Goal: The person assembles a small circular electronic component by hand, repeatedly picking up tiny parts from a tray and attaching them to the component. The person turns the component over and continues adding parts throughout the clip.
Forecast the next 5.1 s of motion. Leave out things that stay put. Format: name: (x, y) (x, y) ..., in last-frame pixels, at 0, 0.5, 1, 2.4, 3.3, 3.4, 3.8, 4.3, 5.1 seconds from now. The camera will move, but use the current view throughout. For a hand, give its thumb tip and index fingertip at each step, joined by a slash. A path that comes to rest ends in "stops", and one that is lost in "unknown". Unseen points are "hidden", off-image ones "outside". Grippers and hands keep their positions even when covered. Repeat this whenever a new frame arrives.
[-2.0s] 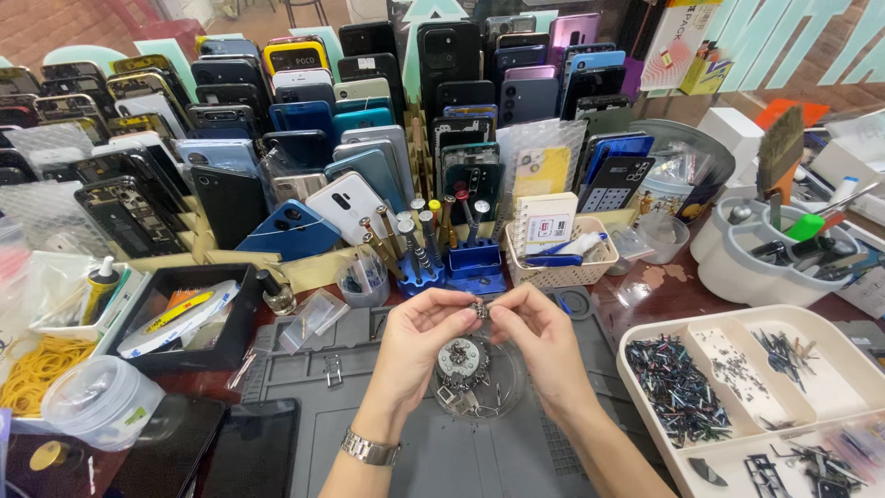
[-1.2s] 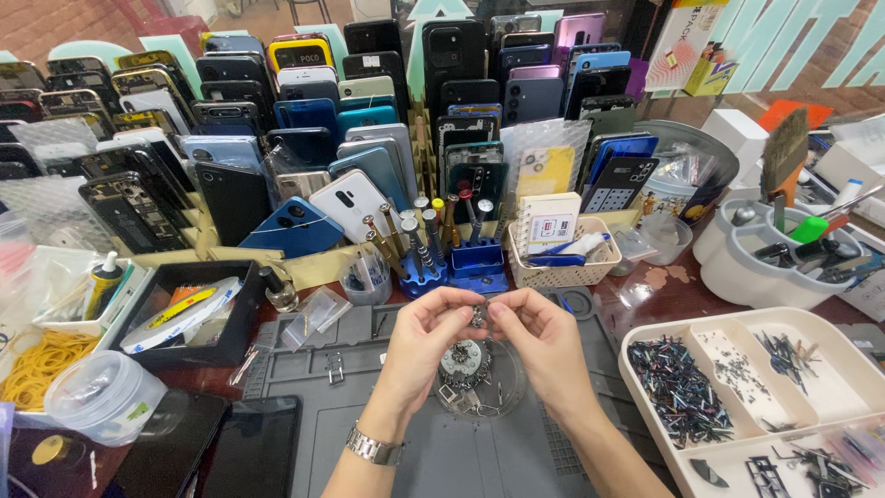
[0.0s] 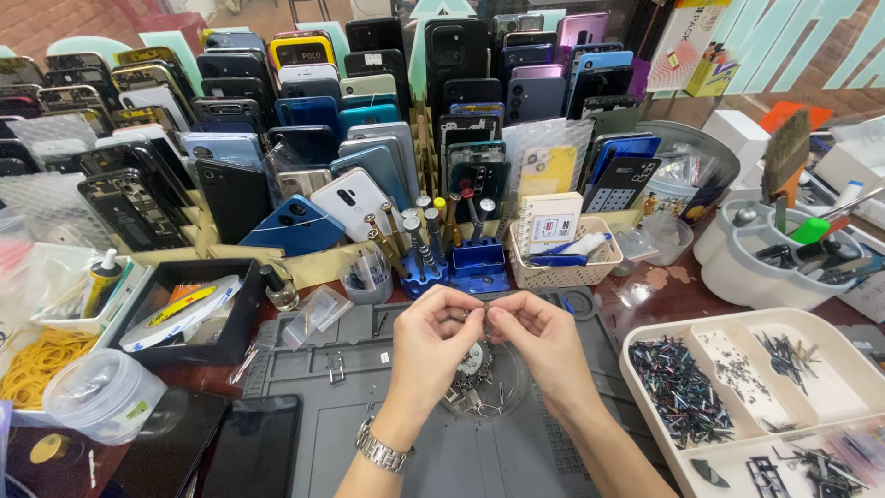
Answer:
right hand: (494, 313)/(488, 311) (539, 313)/(542, 310) (524, 292)/(491, 292) (492, 316)/(489, 308) (499, 312)/(494, 308) (497, 311)/(494, 311) (534, 312)/(535, 307) (534, 310)/(533, 305) (498, 312)/(486, 304)

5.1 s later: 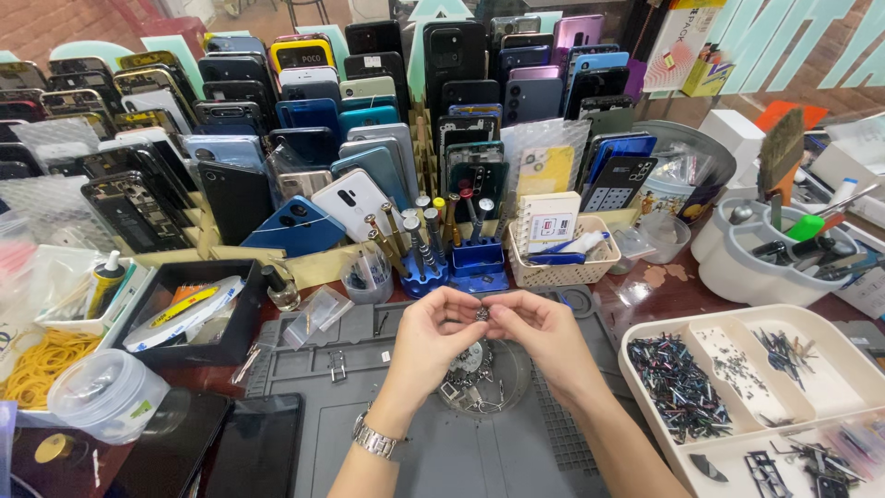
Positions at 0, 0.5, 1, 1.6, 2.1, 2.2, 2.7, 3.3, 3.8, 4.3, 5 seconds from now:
small clump of tiny metal parts: (483, 314) (485, 315) (485, 312) (484, 311) (482, 313) (483, 313) (484, 312) (484, 316) (484, 313) (514, 317) (742, 355)
left hand: (484, 323)/(479, 306) (483, 326)/(477, 312) (474, 318)/(476, 308) (470, 316)/(473, 309) (467, 313)/(472, 307) (468, 312)/(476, 305) (478, 317)/(479, 309) (472, 317)/(479, 312) (474, 319)/(483, 312) (505, 319)/(514, 312) (745, 351)/(744, 352)
right hand: (496, 311)/(484, 304) (496, 315)/(485, 305) (499, 310)/(485, 304) (499, 312)/(488, 303) (499, 310)/(489, 303) (499, 310)/(490, 305) (500, 309)/(489, 305) (500, 312)/(488, 308) (498, 312)/(487, 310) (528, 315)/(519, 317) (760, 353)/(740, 358)

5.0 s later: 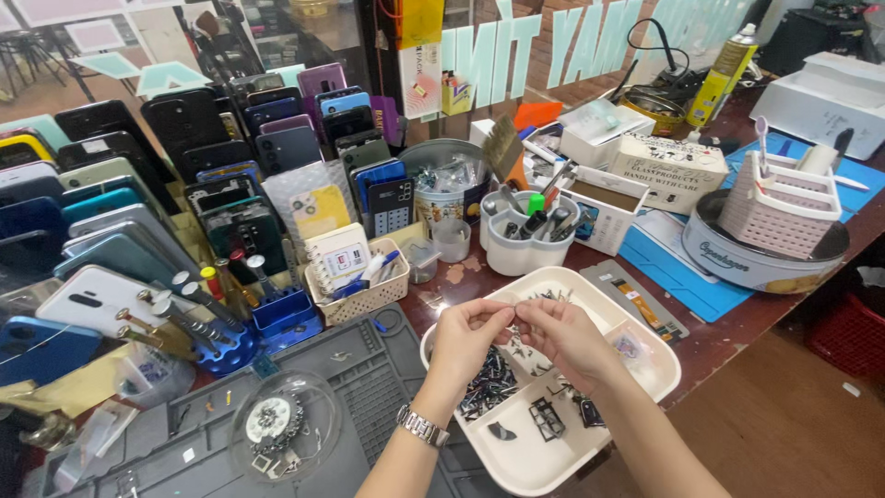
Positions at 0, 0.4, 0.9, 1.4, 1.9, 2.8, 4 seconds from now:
right hand: (525, 308)/(516, 317) (520, 323)/(527, 325) (521, 330)/(518, 322) (520, 316)/(516, 316) (519, 319)/(522, 321) (533, 329)/(531, 322) (521, 321)/(516, 313)

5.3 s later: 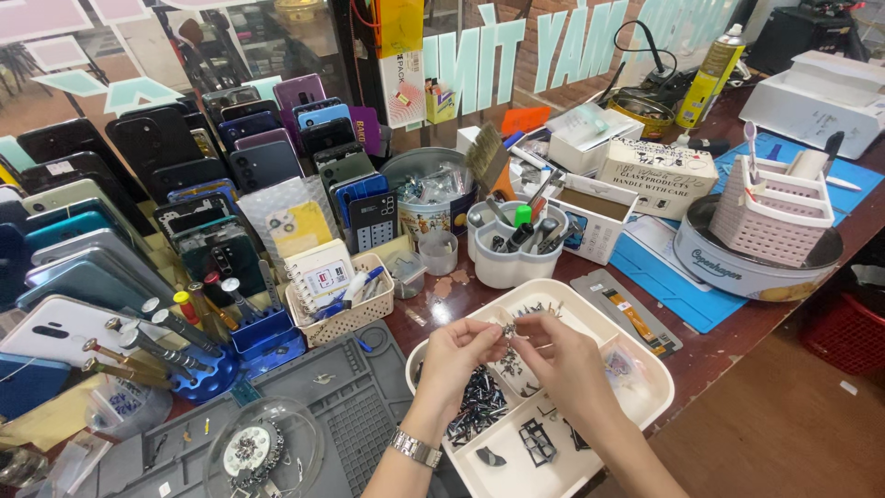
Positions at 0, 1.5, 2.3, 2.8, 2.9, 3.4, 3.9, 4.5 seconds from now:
right hand: (518, 346)/(518, 326) (513, 331)/(519, 337) (517, 333)/(505, 326) (516, 328)/(517, 339) (523, 319)/(519, 332) (517, 329)/(510, 327) (519, 331)/(509, 329) (526, 331)/(523, 329)

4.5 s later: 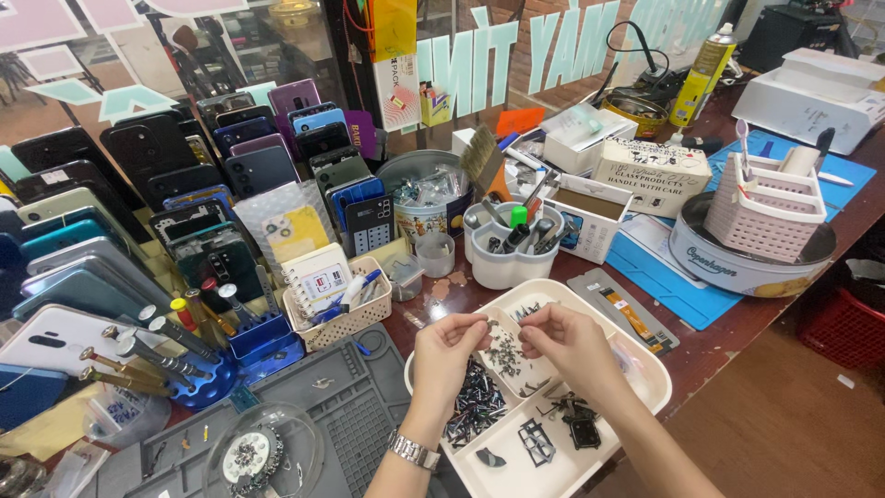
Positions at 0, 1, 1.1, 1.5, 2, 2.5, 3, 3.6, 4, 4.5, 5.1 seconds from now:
small clump of tiny metal parts: (491, 325) (518, 335) (517, 334) (505, 325) (503, 333) (506, 327) (494, 324) stops
left hand: (484, 325)/(487, 318) (511, 341)/(511, 329) (510, 338)/(513, 327) (495, 328)/(497, 318) (495, 331)/(498, 323) (494, 331)/(502, 326) (489, 324)/(492, 321) (491, 328)/(496, 324) (490, 334)/(501, 332) (482, 325)/(491, 325) (498, 335)/(502, 333)
right hand: (523, 330)/(520, 329) (525, 326)/(521, 333) (523, 324)/(523, 333) (515, 326)/(513, 330) (513, 331)/(507, 331) (517, 319)/(515, 330) (518, 332)/(528, 339) (506, 328)/(504, 329) (512, 328)/(512, 338) (517, 351)/(522, 349) (512, 337)/(501, 327)

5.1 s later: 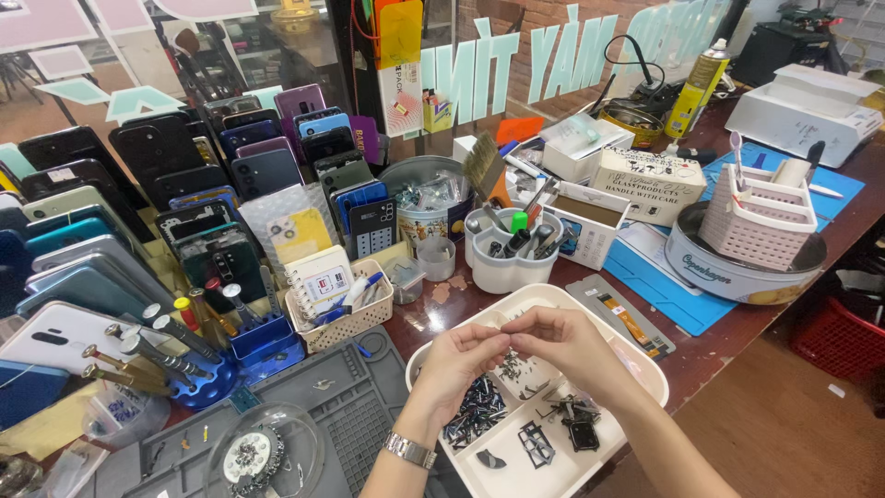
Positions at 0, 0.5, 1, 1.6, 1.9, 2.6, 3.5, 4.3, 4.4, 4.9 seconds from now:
round magnet disc covered with screws: (249, 458) (249, 458) (249, 458) (249, 458) (244, 461) (234, 467) (243, 428) (238, 427) (238, 427) (234, 438)
small clump of tiny metal parts: (503, 333) (507, 340) (542, 380) (531, 382) stops
left hand: (502, 340)/(505, 338) (508, 347)/(510, 341) (526, 346)/(522, 346) (377, 376)/(376, 366) (274, 419)/(279, 413) (215, 413)/(229, 404) (233, 439)/(235, 404) (233, 433)/(238, 407) (237, 435)/(239, 409) (243, 439)/(245, 414)
right hand: (516, 342)/(504, 333) (514, 345)/(511, 342) (539, 373)/(542, 364) (390, 374)/(397, 361) (302, 429)/(301, 406) (252, 493)/(237, 440) (260, 416)/(260, 411) (262, 423)/(257, 411) (259, 428)/(254, 399) (250, 436)/(238, 414)

